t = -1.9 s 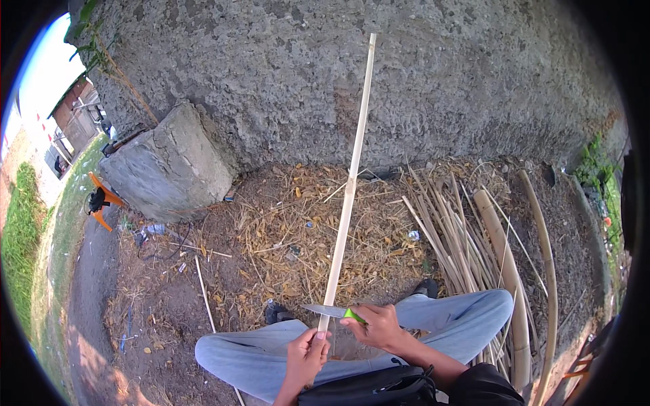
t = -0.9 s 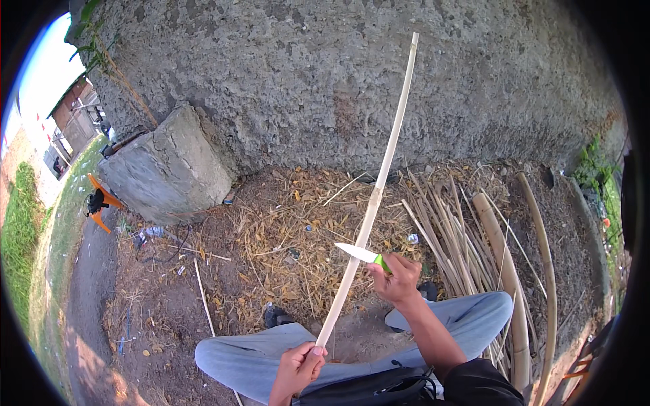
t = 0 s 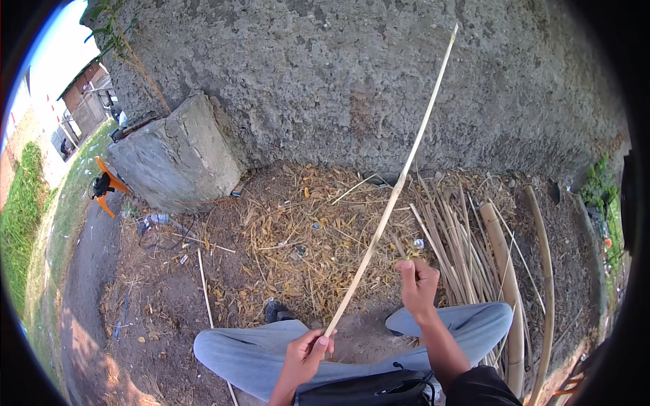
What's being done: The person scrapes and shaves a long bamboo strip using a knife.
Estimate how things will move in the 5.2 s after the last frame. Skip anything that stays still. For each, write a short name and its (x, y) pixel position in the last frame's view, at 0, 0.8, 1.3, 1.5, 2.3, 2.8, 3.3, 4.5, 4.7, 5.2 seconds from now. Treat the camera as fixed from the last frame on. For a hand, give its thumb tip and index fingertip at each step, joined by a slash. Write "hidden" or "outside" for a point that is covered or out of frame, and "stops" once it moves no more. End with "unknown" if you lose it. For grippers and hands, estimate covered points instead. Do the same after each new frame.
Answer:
long bamboo strip: (397, 190) (388, 189) (387, 189) (383, 193) (397, 199) (396, 205) (356, 191) (396, 199) (394, 197) (401, 206)
green-handled knife: (404, 258) (351, 317) (360, 301) (368, 287) (401, 241) (401, 240) (339, 320) (402, 243) stops
left hand: (326, 339)/(334, 334) (332, 328)/(336, 345) (332, 332)/(337, 325) (332, 335)/(336, 328) (335, 342)/(337, 339) (335, 341)/(337, 333) (321, 331)/(331, 331) (327, 350)/(329, 340) (325, 351)/(327, 342) (326, 355)/(326, 348)
right hand: (402, 263)/(399, 271) (345, 325)/(359, 316) (354, 307)/(370, 303) (361, 294)/(375, 288) (399, 245)/(405, 250) (397, 246)/(404, 251) (350, 328)/(349, 311) (403, 250)/(410, 243) (403, 248)/(409, 242) (398, 252)/(404, 243)

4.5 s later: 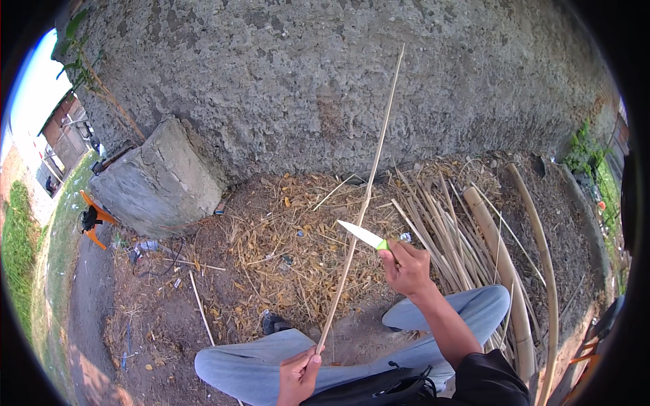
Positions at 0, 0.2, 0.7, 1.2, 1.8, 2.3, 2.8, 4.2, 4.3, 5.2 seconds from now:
long bamboo strip: (367, 199) (364, 197) (373, 205) (388, 214) (350, 217) (398, 241) (421, 255) (265, 242) (255, 279) (317, 276)
green-handled knife: (378, 243) (376, 241) (373, 242) (428, 192) (415, 252) (409, 243) (446, 248) (335, 268) (319, 282) (353, 287)
left hand: (319, 356)/(320, 346) (317, 357)/(318, 349) (320, 361)/(319, 354) (318, 371)/(315, 361) (304, 357)/(313, 368) (305, 352)/(313, 349) (287, 333)/(270, 320) (229, 355)/(206, 353) (231, 361)/(206, 364) (279, 364)/(275, 363)
right hand: (380, 249)/(387, 241) (379, 247)/(385, 240) (373, 252)/(380, 242) (429, 200)/(425, 202) (414, 253)/(402, 255) (391, 251)/(383, 254) (427, 246)/(426, 253) (345, 270)/(334, 253) (334, 281)/(315, 265) (347, 302)/(350, 283)

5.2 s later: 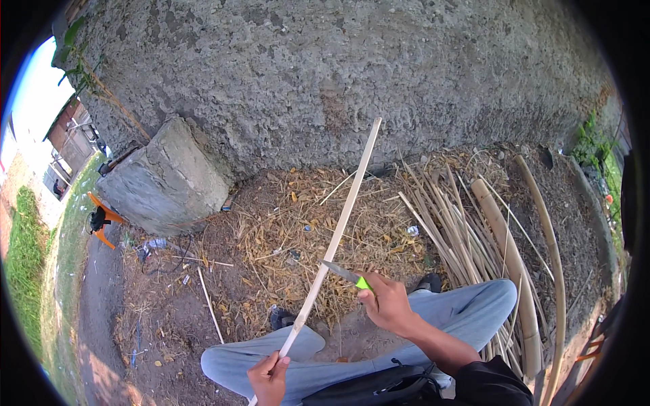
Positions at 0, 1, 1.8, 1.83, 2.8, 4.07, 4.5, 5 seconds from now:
long bamboo strip: (323, 270) (350, 269) (359, 277) (359, 277) (352, 304) (313, 292) (317, 299) (330, 296)
green-handled knife: (359, 281) (348, 295) (384, 239) (384, 238) (398, 213) (426, 217) (417, 225) (411, 242)
left hand: (285, 359)/(281, 358) (312, 364)/(309, 358) (303, 379)/(299, 380) (303, 380)/(299, 381) (292, 402)/outside (266, 398)/outside (279, 399)/(275, 405) (283, 399)/(281, 397)
right hand: (352, 297)/(356, 277) (353, 308)/(357, 297) (391, 245)/(394, 238) (392, 244)/(395, 236) (403, 217)/(406, 213) (432, 214)/(417, 225) (425, 221)/(413, 237) (417, 228)/(410, 247)

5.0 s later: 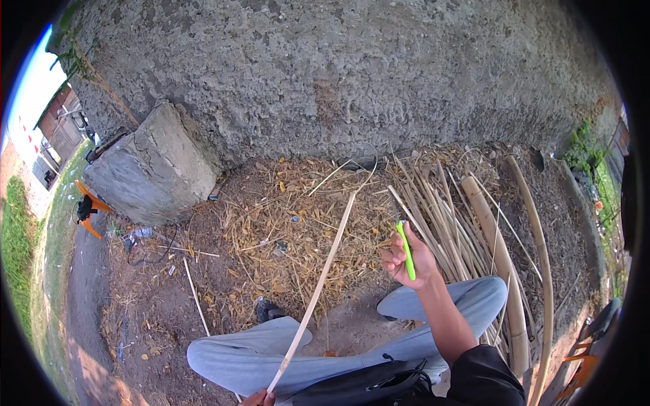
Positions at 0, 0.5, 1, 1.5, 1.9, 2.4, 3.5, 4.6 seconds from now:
long bamboo strip: (318, 289) (317, 293) (313, 291) (317, 291) (322, 292) (327, 293) (316, 288) (333, 275)
green-handled knife: (402, 235) (397, 232) (384, 246) (406, 217) (381, 195) (379, 198) (371, 262) (335, 309)
left hand: (272, 395)/(269, 393) (273, 396)/(271, 394) (273, 395)/(270, 390) (274, 395)/(268, 390) (273, 396)/(269, 391) (275, 396)/(273, 393) (274, 379)/(270, 377) (297, 347)/(299, 348)
right hand: (409, 221)/(402, 241) (404, 228)/(401, 254) (388, 241)/(380, 244) (391, 215)/(389, 215) (361, 198)/(363, 198) (367, 200)/(371, 206) (372, 269)/(364, 261) (336, 317)/(337, 306)

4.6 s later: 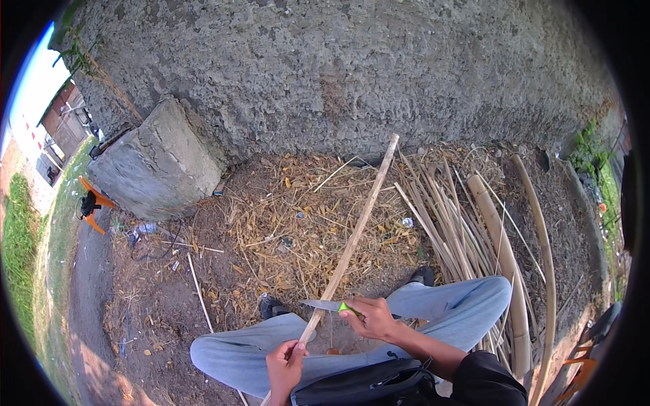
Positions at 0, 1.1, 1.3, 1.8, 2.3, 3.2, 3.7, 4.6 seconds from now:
green-handled knife: (340, 307) (334, 310) (338, 304) (342, 303) (346, 299) (365, 248) (363, 242) (377, 216)
left hand: (302, 344)/(304, 345) (310, 351)/(323, 355) (310, 351)/(323, 355) (309, 352)/(319, 356) (312, 351)/(322, 355) (305, 355)/(309, 370) (296, 369)/(293, 386) (283, 389)/outside
right hand: (342, 314)/(343, 304) (338, 316)/(343, 304) (340, 311)/(346, 300) (342, 309)/(350, 299) (346, 304)/(354, 295) (366, 254)/(373, 249) (364, 246)/(370, 241) (379, 222)/(384, 217)

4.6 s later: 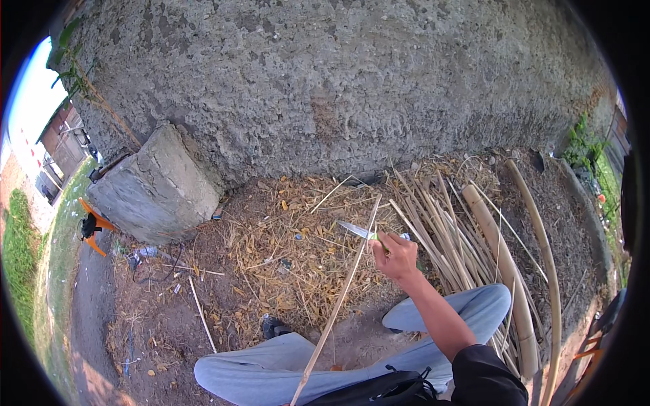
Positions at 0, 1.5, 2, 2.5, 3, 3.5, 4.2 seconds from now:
long bamboo strip: (340, 299) (301, 299) (305, 301) (306, 304) (313, 303) (320, 296) (337, 290)
green-handled knife: (370, 235) (400, 237) (400, 265) (399, 278) (397, 282) (362, 299) (347, 314)
left hand: (286, 405)/outside outside (266, 388)/(262, 384) (276, 368)/(266, 363) (288, 364)/(282, 354) (298, 354)/(291, 341) (311, 353)/(306, 350)
right hand: (373, 241)/(377, 236) (402, 229)/(394, 242) (401, 255)/(390, 264) (403, 266)/(391, 274) (399, 271)/(389, 277) (363, 304)/(364, 300) (348, 321)/(351, 311)

